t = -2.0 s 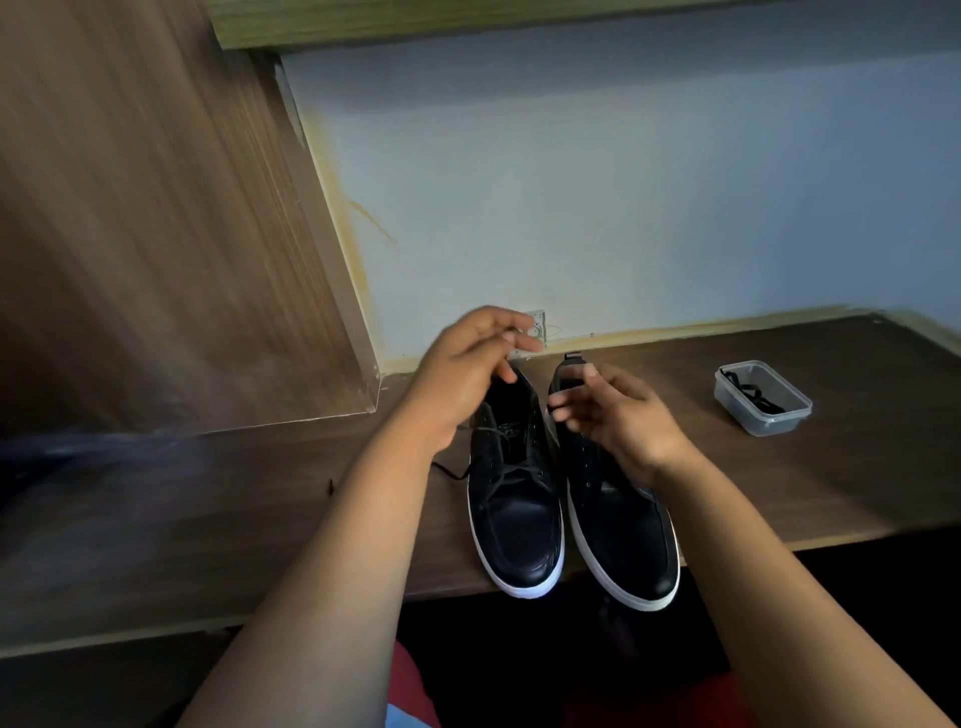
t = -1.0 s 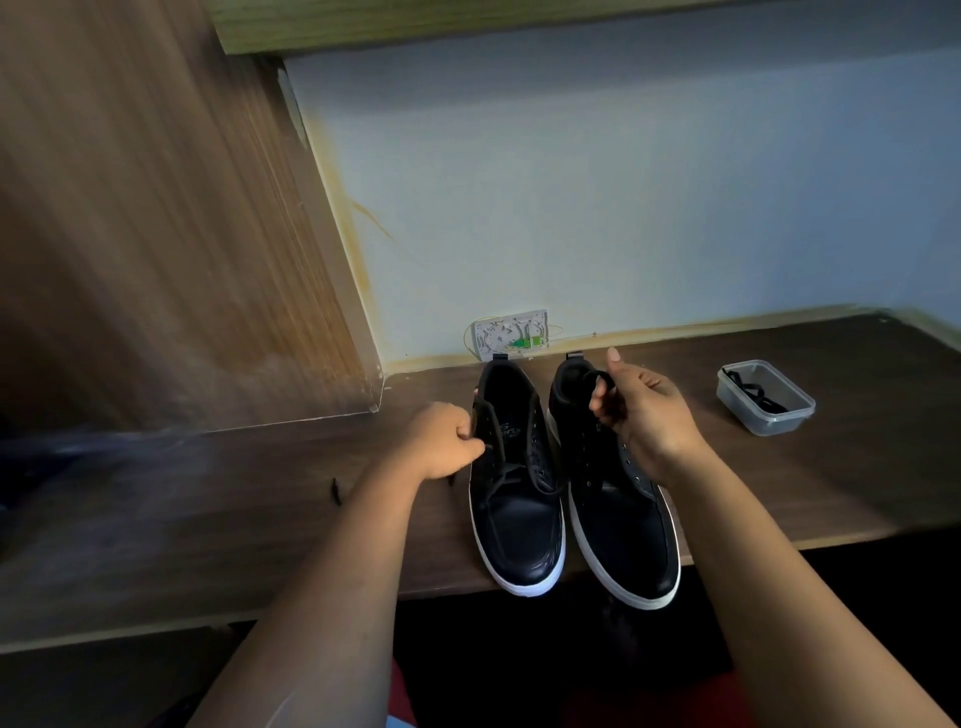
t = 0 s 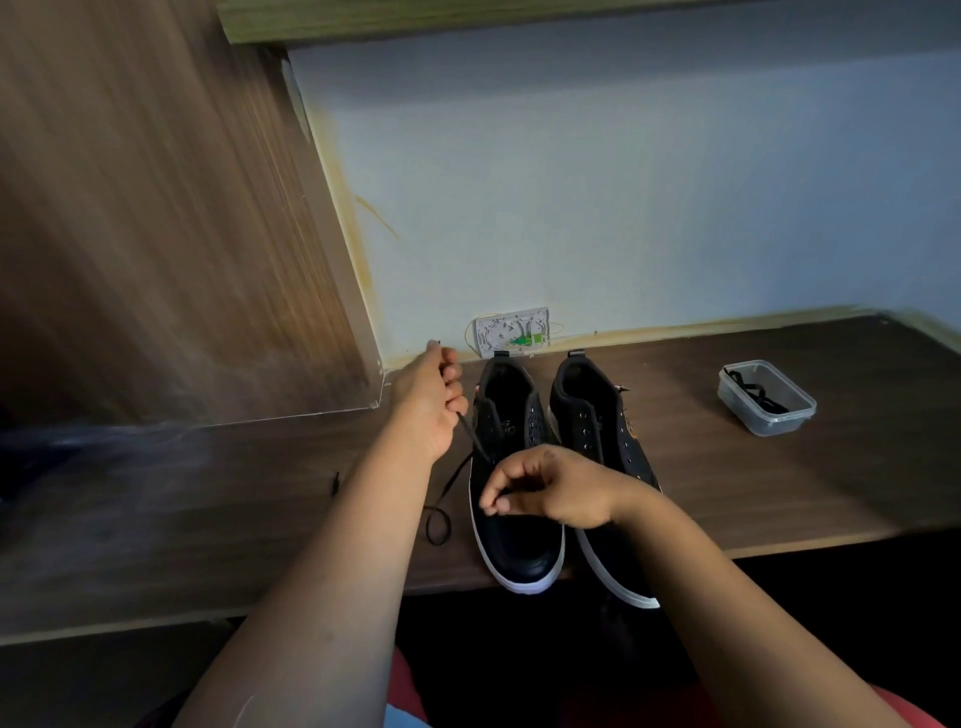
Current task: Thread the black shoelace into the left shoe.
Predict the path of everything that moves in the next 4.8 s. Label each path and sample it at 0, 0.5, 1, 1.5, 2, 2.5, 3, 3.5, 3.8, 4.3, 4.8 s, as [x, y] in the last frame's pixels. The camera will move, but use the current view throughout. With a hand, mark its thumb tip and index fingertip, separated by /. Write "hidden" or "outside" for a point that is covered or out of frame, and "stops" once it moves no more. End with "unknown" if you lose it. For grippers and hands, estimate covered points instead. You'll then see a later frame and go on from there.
black shoelace: [475, 444] [505, 457] [527, 464] [527, 464] [525, 465] [518, 461] [516, 460] [511, 460] [515, 463] [527, 450] [467, 465]
left hand: [433, 344]/[454, 357] [495, 409]/[513, 411] [528, 431]/[527, 425] [527, 430]/[530, 425] [515, 424]/[530, 430] [489, 402]/[501, 401] [470, 437]/[476, 447] [444, 390]/[429, 414] [460, 437]/[442, 446] [550, 414]/[561, 385] [363, 335]/[377, 344]
right hand: [497, 504]/[483, 506] [517, 439]/[538, 416] [549, 433]/[559, 408] [564, 425]/[565, 401] [557, 439]/[560, 429] [686, 355]/[683, 365] [567, 428]/[574, 423] [586, 384]/[597, 373] [595, 393]/[569, 376] [539, 375]/[526, 348] [560, 440]/[531, 429]

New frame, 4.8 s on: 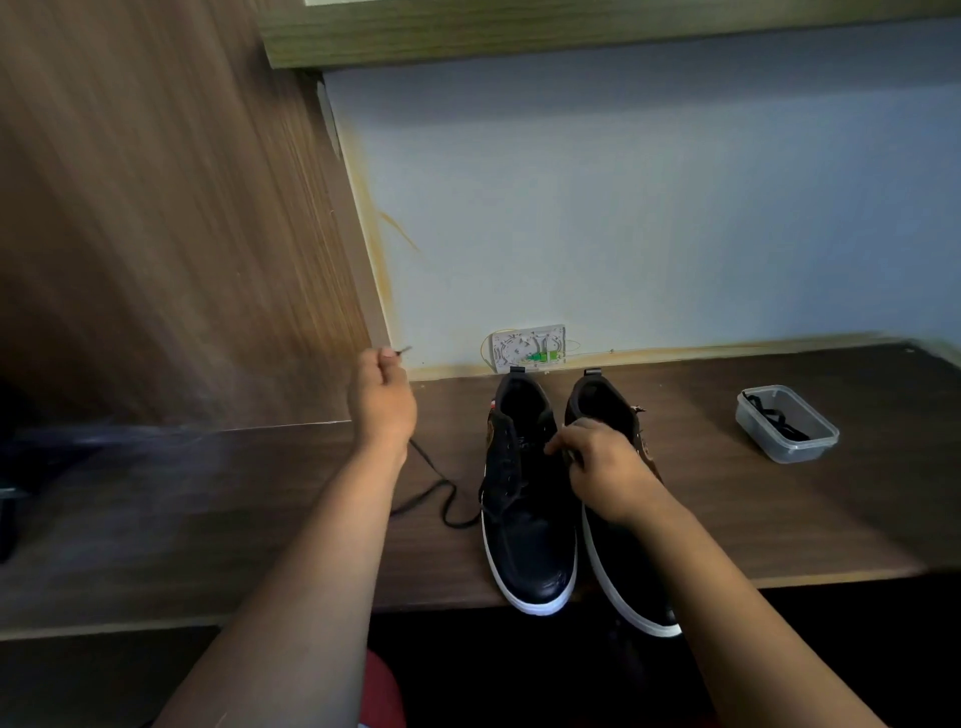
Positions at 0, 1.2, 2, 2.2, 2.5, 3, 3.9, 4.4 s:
black shoelace: [480, 480] [540, 475] [507, 441] [506, 422] [517, 418] [507, 408] [508, 475] [521, 476]
left hand: [383, 347]/[397, 356] [541, 455]/[530, 451] [508, 410]/[516, 425] [474, 385]/[481, 394] [499, 400]/[506, 414] [397, 339]/[401, 349] [485, 441]/[487, 438] [502, 450]/[504, 456]
right hand: [575, 459]/[545, 447] [591, 446]/[558, 430] [533, 413]/[522, 436] [569, 409]/[555, 428] [543, 404]/[532, 429] [555, 428]/[550, 442] [528, 472]/[511, 464] [565, 437]/[554, 432]

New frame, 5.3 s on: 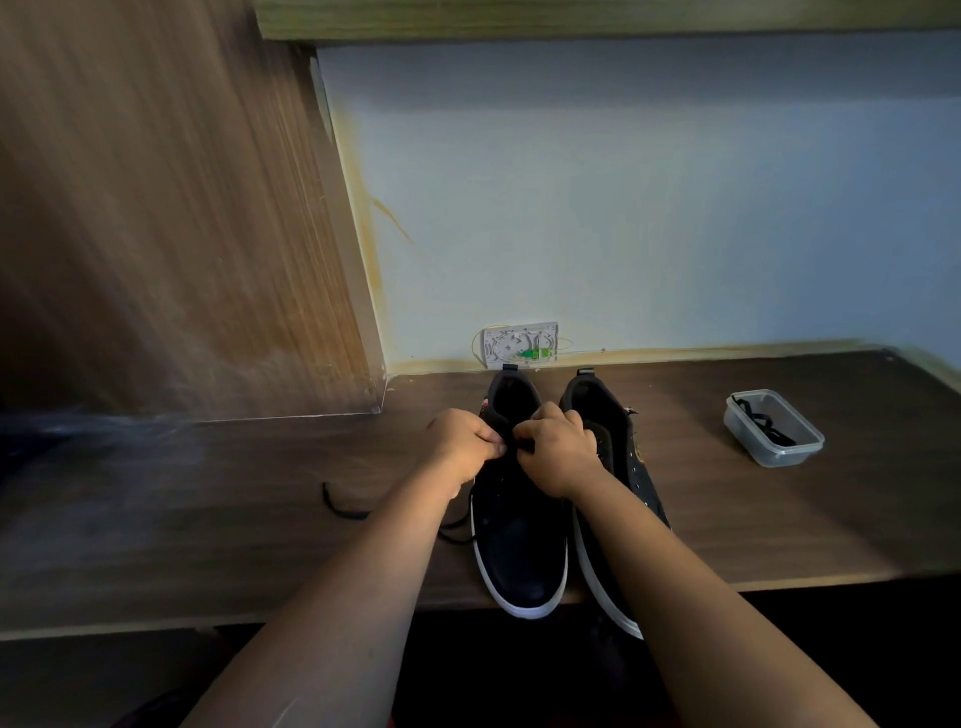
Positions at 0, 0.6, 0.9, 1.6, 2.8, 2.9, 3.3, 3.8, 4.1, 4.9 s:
black shoelace: [510, 462] [521, 473] [523, 470] [520, 465] [504, 435] [512, 425] [501, 429] [524, 432] [524, 458] [537, 442]
left hand: [502, 451]/[503, 443] [501, 424]/[486, 446] [511, 428]/[489, 443] [509, 426]/[493, 440] [513, 382]/[526, 404] [502, 364]/[512, 383] [487, 351]/[494, 367] [516, 373]/[530, 394] [500, 359]/[509, 374] [539, 348]/[542, 404]
right hand: [516, 441]/[508, 428] [625, 394]/[621, 395] [556, 416]/[560, 412] [601, 392]/[598, 404] [507, 410]/[508, 395] [528, 405]/[524, 410] [525, 429]/[532, 374] [533, 393]/[523, 394] [570, 427]/[567, 430] [543, 416]/[547, 422]

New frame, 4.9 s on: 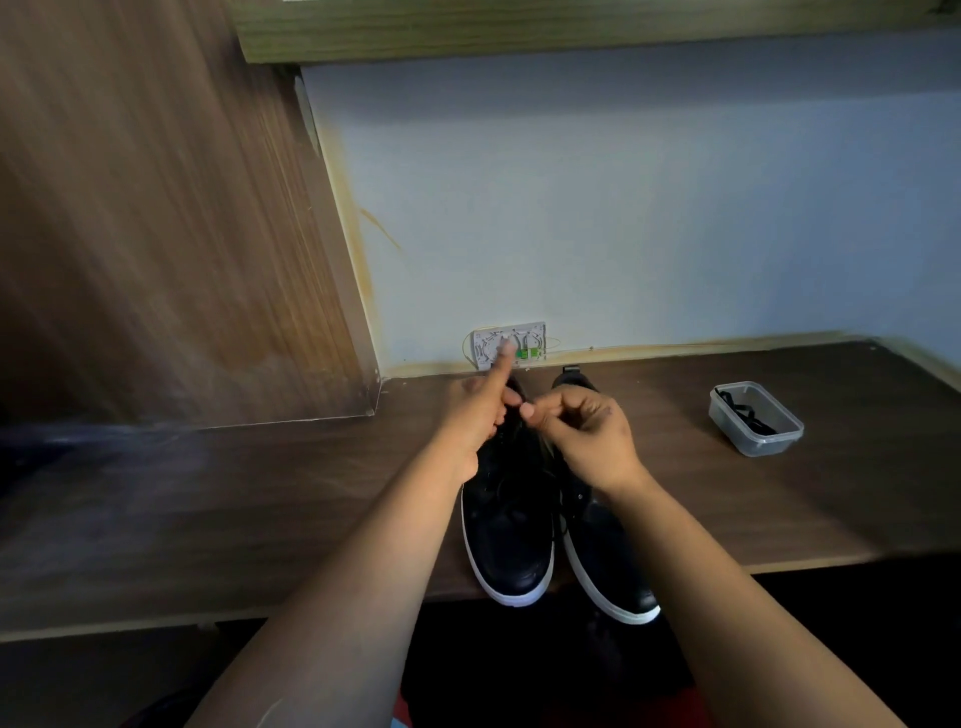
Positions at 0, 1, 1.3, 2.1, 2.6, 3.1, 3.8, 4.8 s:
black shoelace: [518, 435] [518, 466] [516, 466] [515, 464] [507, 439] [516, 466] [517, 463] [512, 438]
left hand: [517, 345]/[523, 398] [497, 423]/[508, 419] [508, 432]/[509, 426] [508, 424]/[512, 396] [388, 362]/[395, 361] [508, 421]/[513, 425] [512, 432]/[515, 437] [488, 352]/[480, 377]
right hand: [524, 410]/[527, 415] [531, 444]/[530, 447] [526, 440]/[520, 423] [568, 431]/[521, 409] [581, 429]/[532, 413] [581, 430]/[531, 414] [574, 430]/[531, 416] [553, 376]/[540, 387]

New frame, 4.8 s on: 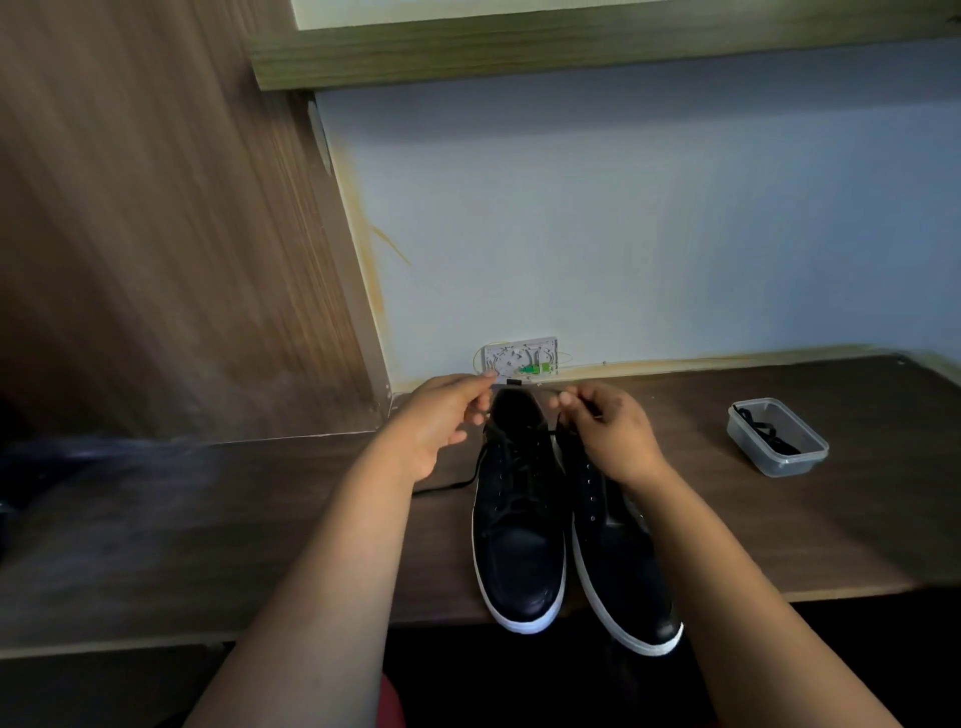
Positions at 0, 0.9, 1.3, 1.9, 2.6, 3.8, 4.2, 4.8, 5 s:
black shoelace: [521, 458] [524, 466] [524, 464] [522, 468] [523, 467] [541, 476] [547, 479] [541, 465] [535, 473]
left hand: [497, 370]/[488, 396] [482, 427]/[490, 426] [506, 374]/[526, 378] [508, 444]/[497, 459] [545, 380]/[552, 377] [526, 434]/[529, 414] [526, 442]/[544, 415] [503, 407]/[513, 397] [502, 410]/[514, 400]
right hand: [563, 395]/[550, 405] [705, 361]/[691, 352] [699, 347]/[675, 359] [538, 424]/[547, 435] [587, 366]/[588, 364] [553, 438]/[556, 424] [552, 438]/[560, 421] [709, 376]/[716, 355] [594, 400]/[581, 412]

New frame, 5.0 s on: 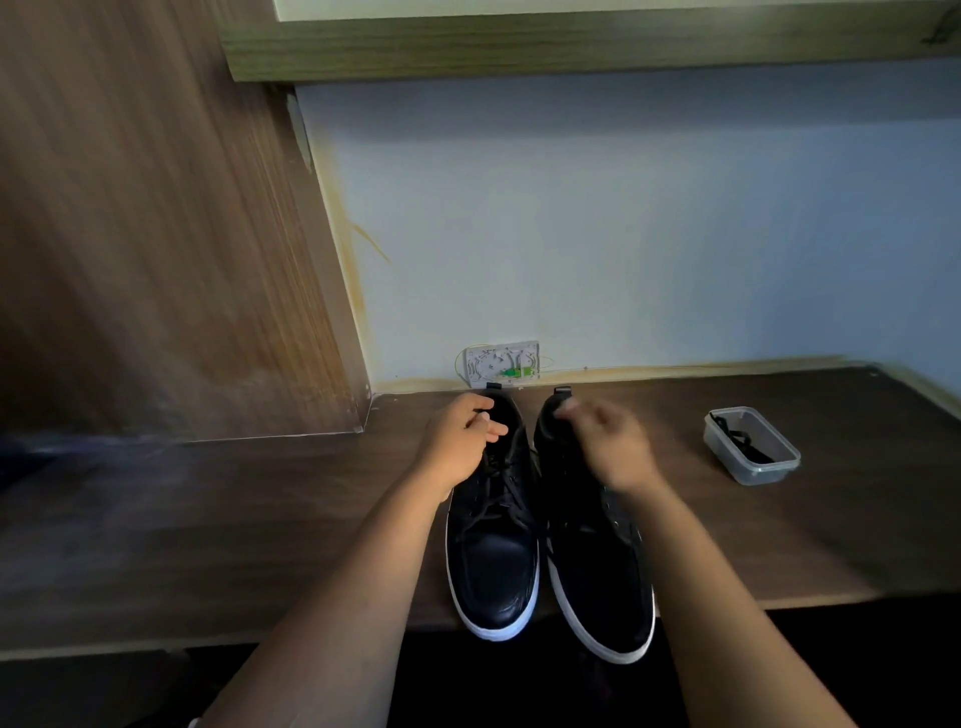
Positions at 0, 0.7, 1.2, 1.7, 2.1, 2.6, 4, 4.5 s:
black shoelace: [510, 477] [513, 481] [503, 479] [482, 452] [491, 473] [495, 467] [491, 481] [484, 488]
left hand: [479, 413]/[492, 403] [496, 449]/[501, 416] [484, 455]/[478, 423] [439, 397]/[453, 363] [425, 378]/[430, 358] [481, 410]/[484, 374] [486, 450]/[467, 470] [458, 455]/[470, 459]
right hand: [571, 405]/[558, 417] [597, 403]/[594, 417] [543, 427]/[525, 411] [524, 419]/[509, 398] [564, 402]/[553, 416] [489, 425]/[486, 405] [505, 449]/[504, 448] [480, 445]/[472, 442]

